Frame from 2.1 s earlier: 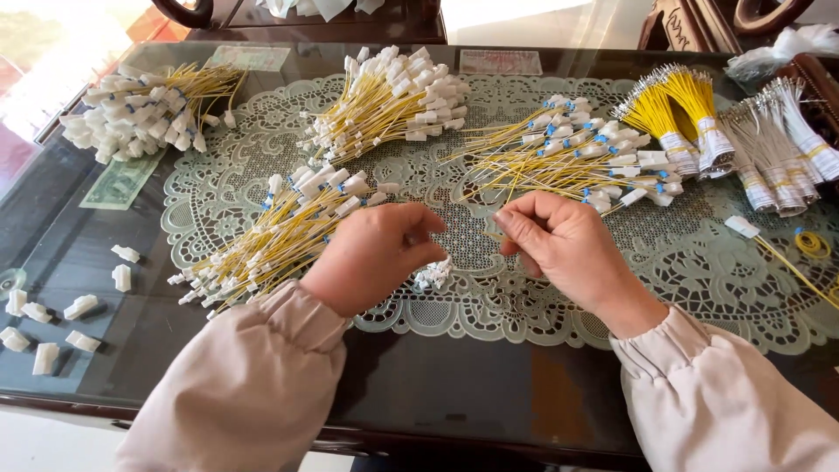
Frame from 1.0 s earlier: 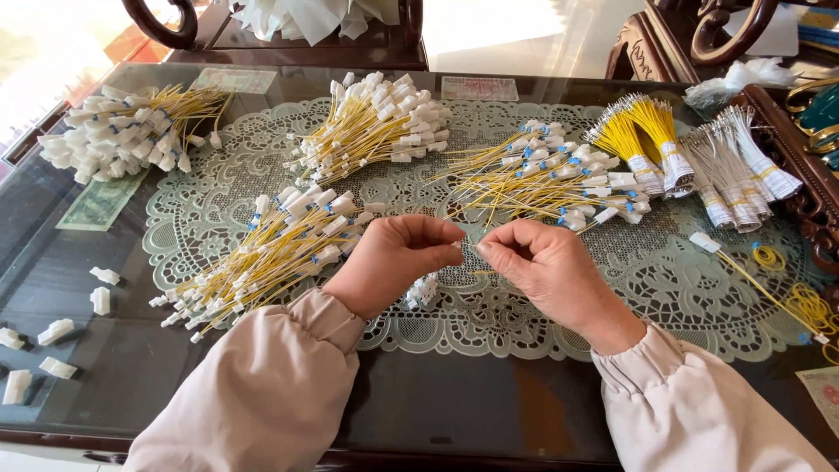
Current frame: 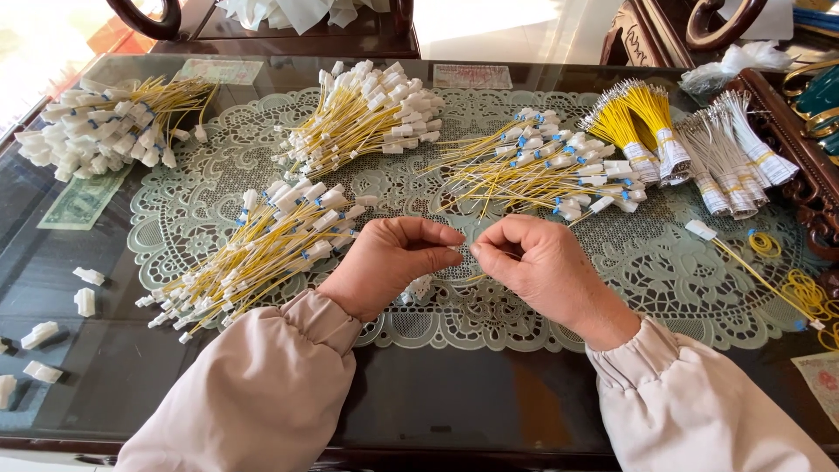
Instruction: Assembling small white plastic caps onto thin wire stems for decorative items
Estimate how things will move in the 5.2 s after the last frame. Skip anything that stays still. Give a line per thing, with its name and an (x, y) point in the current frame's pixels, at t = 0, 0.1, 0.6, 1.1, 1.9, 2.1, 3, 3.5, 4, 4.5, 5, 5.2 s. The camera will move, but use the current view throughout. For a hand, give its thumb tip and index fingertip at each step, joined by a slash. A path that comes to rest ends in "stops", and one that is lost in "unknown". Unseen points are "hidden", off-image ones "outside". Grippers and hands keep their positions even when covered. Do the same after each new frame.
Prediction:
yellow and white wire pair with white connector: (472, 266) (473, 266) (471, 264) (471, 265) (470, 263) (470, 262) (474, 265) (472, 265) (466, 232) (469, 239) stops
small white plastic cap: (461, 246) (462, 247) (465, 245) (464, 243) (463, 242) (463, 240) (458, 239) (466, 245) (448, 232) (456, 239) stops
left hand: (465, 260)/(460, 240) (465, 258)/(461, 240) (465, 258)/(462, 241) (456, 245)/(461, 236) (458, 242)/(462, 239) (459, 242)/(463, 239) (454, 236)/(456, 234) (461, 245)/(462, 242) (444, 228)/(447, 230) (452, 234)/(455, 235) stops
right hand: (478, 252)/(478, 263) (477, 249)/(476, 260) (476, 247)/(476, 257) (479, 245)/(480, 257) (477, 242)/(477, 253) (477, 244)/(478, 253) (482, 243)/(481, 253) (475, 245)/(476, 258) (481, 241)/(474, 257) (479, 234)/(484, 248) stops

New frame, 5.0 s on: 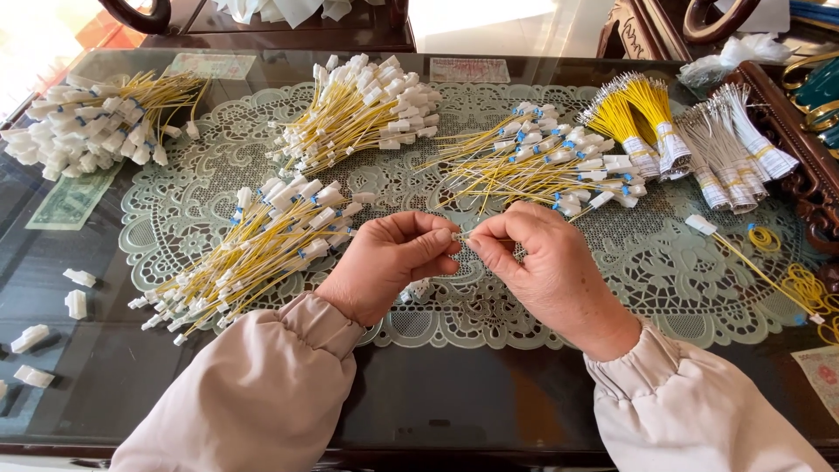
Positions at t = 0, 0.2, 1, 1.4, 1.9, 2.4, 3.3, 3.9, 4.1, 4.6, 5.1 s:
yellow and white wire pair with white connector: (465, 239) (465, 239) (306, 257) (306, 257) hidden hidden hidden hidden hidden hidden hidden
yellow and white wire pair with white connector: hidden hidden (563, 232) (585, 219) (543, 301) (506, 307) (437, 280) (450, 281) (451, 282) (458, 290) (461, 272)
small white plastic cap: hidden hidden hidden hidden hidden hidden hidden hidden hidden (418, 272) (440, 254)
left hand: (449, 231)/(453, 233) (452, 234)/(455, 235) (248, 198)/(246, 191) (197, 269)/(198, 264) (519, 345)/(518, 315) (420, 314)/(421, 322) (431, 276)/(429, 276) (405, 312)/(399, 298) (405, 302)/(402, 293) (411, 282)/(410, 274) (449, 267)/(444, 243)
right hand: (473, 234)/(480, 245) (475, 233)/(482, 247) (604, 201)/(593, 196) (602, 213)/(600, 208) (564, 312)/(557, 300) (591, 295)/(567, 304) (432, 273)/(434, 288) (447, 260)/(449, 272) (450, 266)/(447, 273) (453, 270)/(448, 271) (466, 257)/(463, 268)

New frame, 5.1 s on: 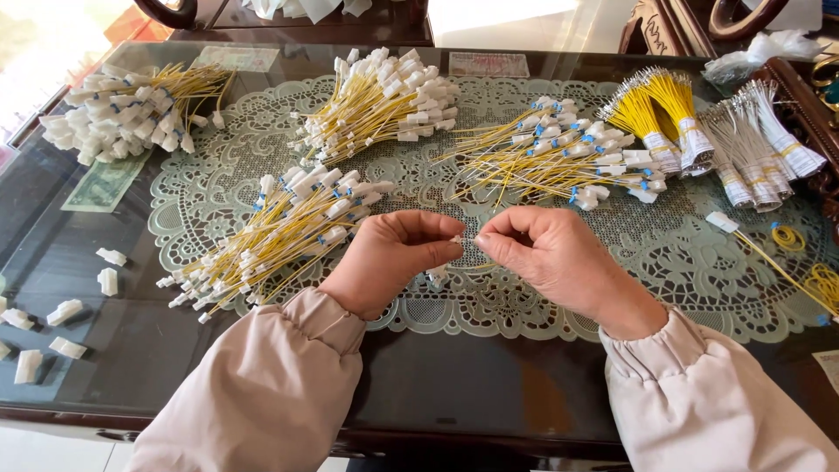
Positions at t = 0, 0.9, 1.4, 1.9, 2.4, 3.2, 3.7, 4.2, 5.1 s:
yellow and white wire pair with white connector: (477, 257) (479, 263) (481, 264) (480, 265) (472, 233) (467, 239) stops
left hand: (465, 252)/(461, 230) (469, 257)/(465, 238) (468, 257)/(463, 241) (469, 259)/(466, 247) (455, 239)/(451, 231) (458, 240)/(455, 232) (459, 242)/(455, 234) (459, 242)/(456, 234) (454, 237)/(455, 226)
right hand: (482, 243)/(479, 253) (482, 244)/(487, 261) (485, 246)/(491, 264) (478, 249)/(484, 267) (494, 228)/(481, 242) (478, 237)/(484, 249) (481, 234)/(488, 250) (472, 235)/(479, 248) (470, 235)/(469, 239)

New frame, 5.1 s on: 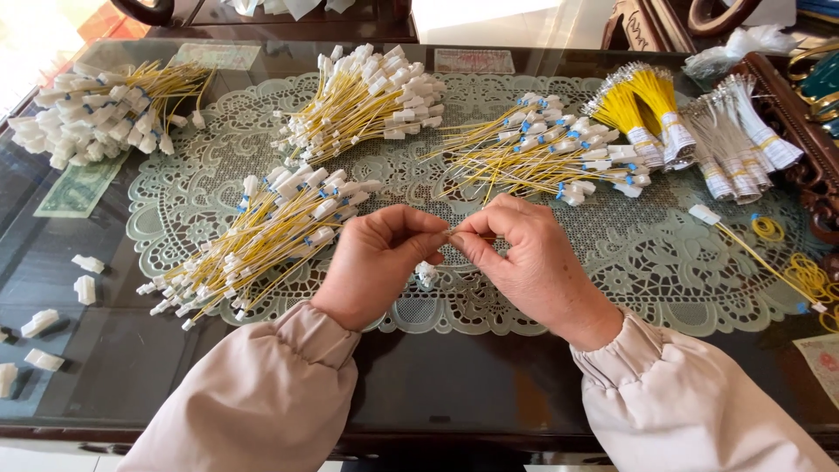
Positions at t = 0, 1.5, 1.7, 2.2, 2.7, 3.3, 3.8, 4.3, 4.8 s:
yellow and white wire pair with white connector: (452, 235) hidden (305, 274) (305, 274) (305, 274) hidden hidden hidden hidden
yellow and white wire pair with white connector: hidden (558, 209) (619, 236) (588, 226) (619, 291) (492, 259) (497, 259) (488, 259) (483, 255)
left hand: (441, 237)/(442, 226) (472, 306)/(470, 273) (595, 287)/(593, 226) (518, 220)/(535, 198) (595, 295)/(593, 293) (466, 267)/(465, 264) (400, 250)/(403, 241) (402, 259)/(404, 257) (411, 260)/(417, 247)
right hand: (457, 234)/(456, 238) (599, 224)/(603, 234) (643, 241)/(639, 225) (699, 210)/(689, 206) (671, 300)/(662, 292) (497, 261)/(490, 256) (466, 230)/(464, 234) (471, 242)/(466, 242) (474, 241)/(470, 243)

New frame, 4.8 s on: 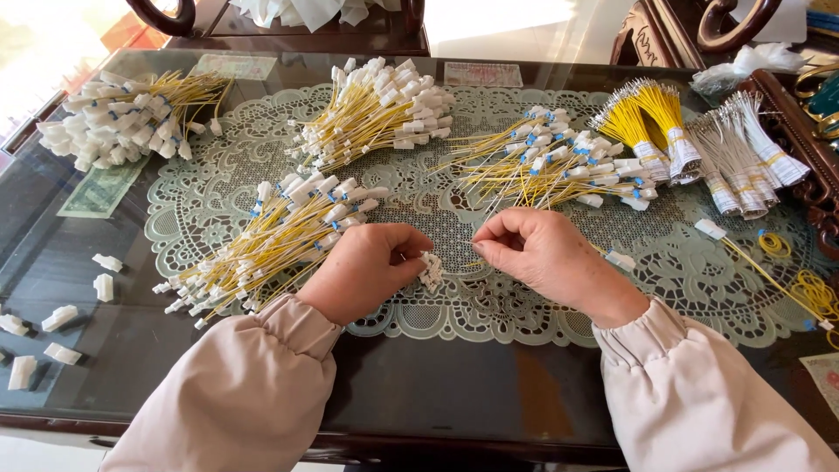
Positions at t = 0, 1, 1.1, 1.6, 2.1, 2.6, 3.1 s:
yellow and white wire pair with white connector: (490, 262) (495, 236) (495, 238) (490, 241) stops
small white plastic cap: (426, 257) (467, 216) (469, 219) (469, 221) (472, 226) stops
left hand: (420, 266)/(426, 253) (461, 215)/(466, 213) (463, 218)/(468, 216) (465, 223)/(470, 219) (467, 227)/(473, 221) stops
right hand: (482, 249)/(478, 250) (496, 225)/(493, 229) (495, 225)/(492, 231) (494, 227)/(493, 239) (497, 233)/(497, 242) stops

